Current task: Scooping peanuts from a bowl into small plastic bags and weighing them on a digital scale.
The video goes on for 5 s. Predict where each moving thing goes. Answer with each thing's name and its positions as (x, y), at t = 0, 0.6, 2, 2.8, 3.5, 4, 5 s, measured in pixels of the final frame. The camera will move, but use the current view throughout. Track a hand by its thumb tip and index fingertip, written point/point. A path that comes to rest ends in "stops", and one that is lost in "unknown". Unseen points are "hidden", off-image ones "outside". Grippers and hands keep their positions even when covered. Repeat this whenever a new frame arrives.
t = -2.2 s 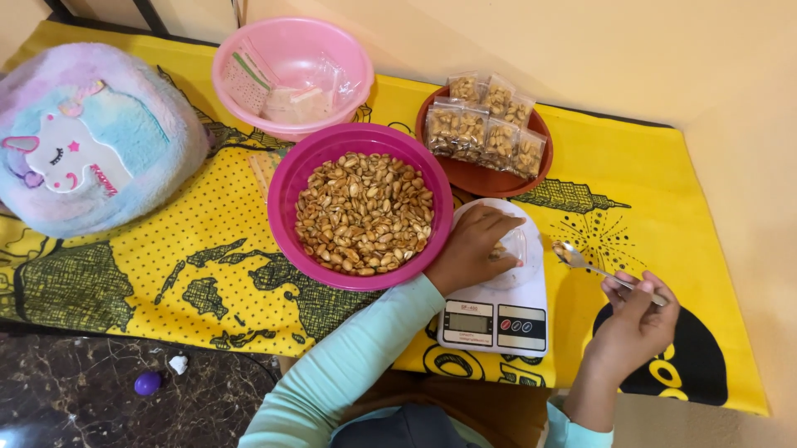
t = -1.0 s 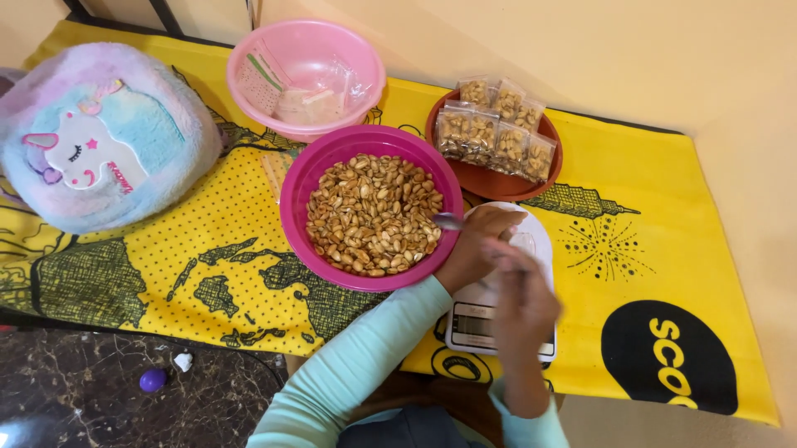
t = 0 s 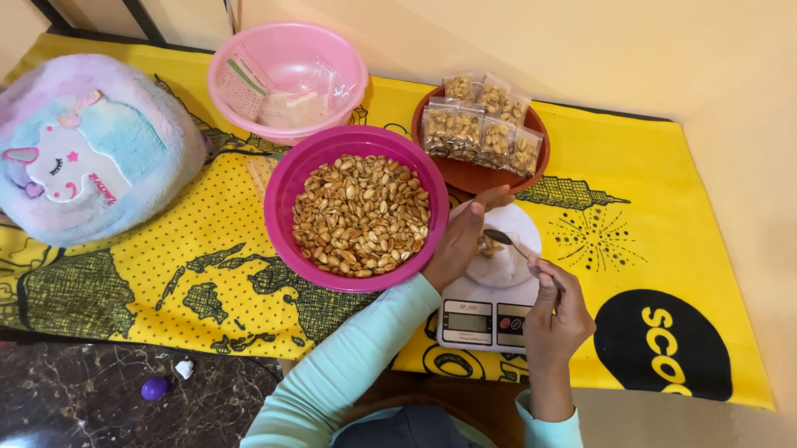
metal spoon: (521, 253) (588, 270) (550, 266) (560, 268) (537, 263) (566, 270) (410, 237)
left hand: (476, 206)/(507, 187) (482, 208)/(509, 192) (490, 213)/(512, 197) (487, 212)/(512, 206) (490, 212)/(511, 198) (490, 210)/(510, 197) (495, 211)/(506, 191)
right hand: (540, 276)/(540, 263) (632, 283)/(628, 275) (584, 269)/(585, 261) (601, 276)/(600, 264) (576, 270)/(569, 267) (604, 278)/(599, 273) (444, 259)/(434, 245)

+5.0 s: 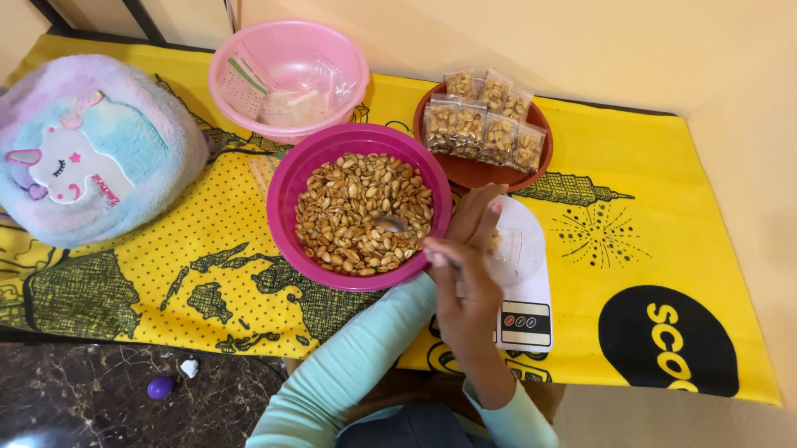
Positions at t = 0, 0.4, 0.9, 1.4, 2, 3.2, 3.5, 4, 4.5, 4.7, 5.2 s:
metal spoon: (411, 235) (566, 245) (551, 262) (565, 264) (539, 257) (542, 256) (557, 267) (606, 282) (591, 276) (515, 261) (380, 259)
left hand: (497, 208)/(508, 187) (493, 202)/(509, 186) (495, 206)/(508, 188) (494, 206)/(507, 190) (491, 204)/(506, 195) (489, 206)/(507, 197) (488, 206)/(508, 196) (495, 208)/(511, 190) (494, 208)/(504, 191) (494, 222)/(506, 199) (497, 228)/(514, 210)
right hand: (445, 256)/(436, 243) (603, 261)/(600, 248) (586, 271)/(587, 258) (609, 267)/(605, 258) (578, 260)/(576, 248) (577, 260)/(573, 247) (592, 271)/(589, 258) (652, 286)/(645, 278) (641, 277)/(634, 268) (563, 264)/(556, 252) (389, 291)/(379, 271)

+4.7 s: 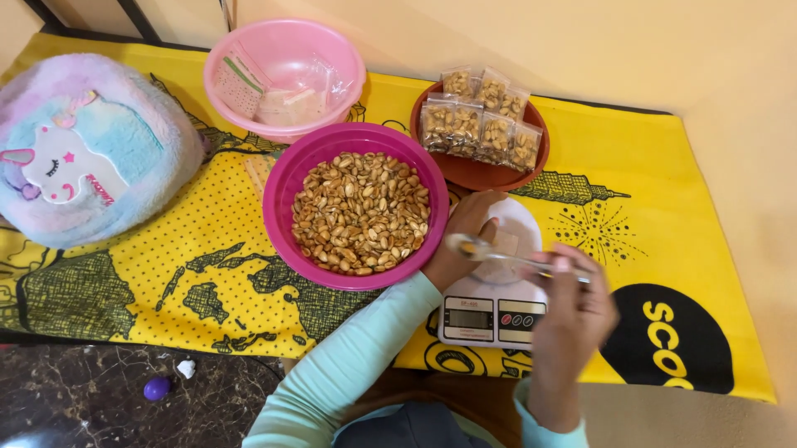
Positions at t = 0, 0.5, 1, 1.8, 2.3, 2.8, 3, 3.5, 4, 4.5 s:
metal spoon: (513, 259) (378, 257) (379, 266) stops
small plastic bag of peanuts: (503, 243) (501, 247) (498, 250) (524, 248) (524, 249) (528, 241) stops
left hand: (492, 220)/(505, 197) (495, 226)/(512, 208) (497, 245)/(523, 217) (518, 243)/(519, 231) (521, 245)/(520, 237) (520, 235)/(519, 228) stops
right hand: (561, 262)/(554, 250) (388, 289)/(377, 269) (488, 269)/(500, 248) (534, 243)/(537, 231) (528, 246)/(530, 239) (530, 241)/(535, 234) (533, 240)/(536, 233) (527, 241)/(531, 234) (528, 244)/(531, 240) (537, 243)/(530, 238)

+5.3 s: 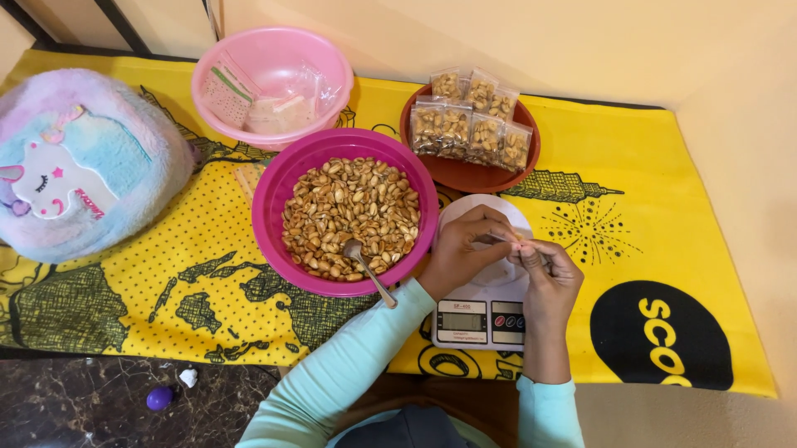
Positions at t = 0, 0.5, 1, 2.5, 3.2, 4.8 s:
small plastic bag of peanuts: (516, 246) (519, 245) (519, 243) (519, 226) (514, 230) (497, 61)
left hand: (512, 243)/(516, 237) (512, 241)/(514, 234) (511, 237)/(513, 227) (516, 251)/(509, 211) (511, 255)/(505, 209) unknown
right hand: (528, 244)/(526, 240) (538, 243)/(535, 238) (546, 243)/(542, 236) (520, 249)/(534, 232) (518, 252)/(535, 229) (524, 89)/(528, 73)

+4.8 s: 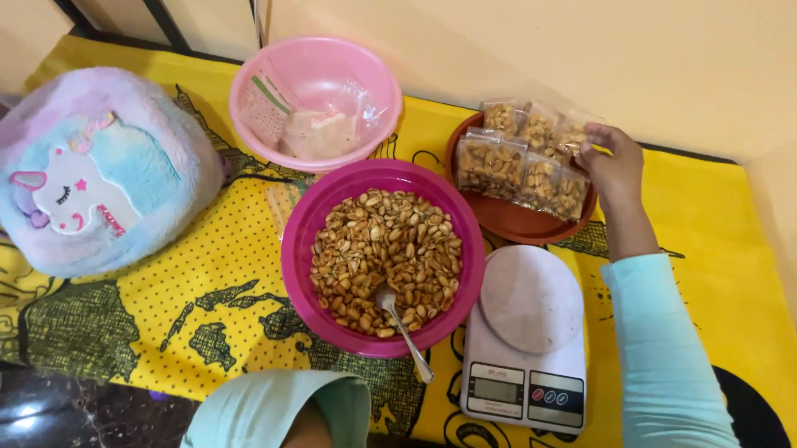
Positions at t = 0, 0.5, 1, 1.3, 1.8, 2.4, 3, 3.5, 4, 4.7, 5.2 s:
small plastic bag of peanuts: (575, 134) (563, 141) (525, 125) (527, 129) (505, 128) (560, 152) stops
empty clear zip bag: hidden hidden hidden hidden hidden hidden (346, 146) (351, 130) (376, 104) (444, 176) (496, 226)
right hand: (584, 146)/(590, 128) (562, 143)/(562, 130) (521, 120)/(512, 115) (522, 131)/(530, 128) (507, 123)/(491, 117) (343, 143)/(336, 130) (355, 153)/(346, 149) (351, 105)/(345, 111) (387, 94)/(374, 89) (456, 176)/(450, 166) (502, 245)/(500, 232)

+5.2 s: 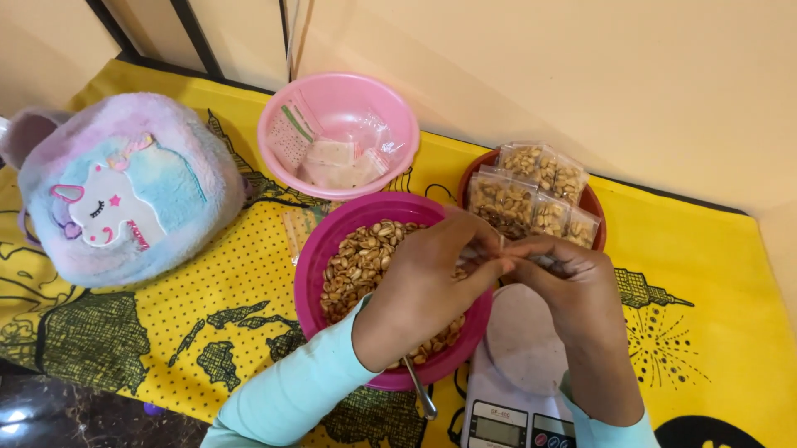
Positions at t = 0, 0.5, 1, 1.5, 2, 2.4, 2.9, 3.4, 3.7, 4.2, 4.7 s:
metal spoon: (415, 377) (415, 377) (415, 377) (415, 377) (415, 377) (415, 377) (415, 377) (415, 377) (415, 377) (409, 350) (417, 247)
empty clear zip bag: (501, 245) (513, 232) (497, 252) (516, 240) (517, 235) (514, 243) (510, 242) (488, 276) (473, 280) (345, 218) (354, 219)
left hand: (511, 265)/(498, 253) (499, 257)/(503, 251) (498, 267)/(493, 241) (508, 269)/(506, 231) (482, 237)/(480, 197) (480, 221)/(471, 248) (483, 232)/(480, 200) (509, 303)/(508, 249) (478, 299)/(480, 260) (371, 225)/(363, 199) (379, 229)/(372, 196)
right hand: (505, 265)/(504, 252) (492, 270)/(502, 260) (502, 268)/(503, 263) (534, 252)/(540, 244) (554, 258)/(550, 241) (553, 261)/(555, 245) (548, 258)/(547, 240) (511, 283)/(502, 262) (484, 287)/(475, 264) (430, 374)/(405, 375) (427, 238)/(411, 236)

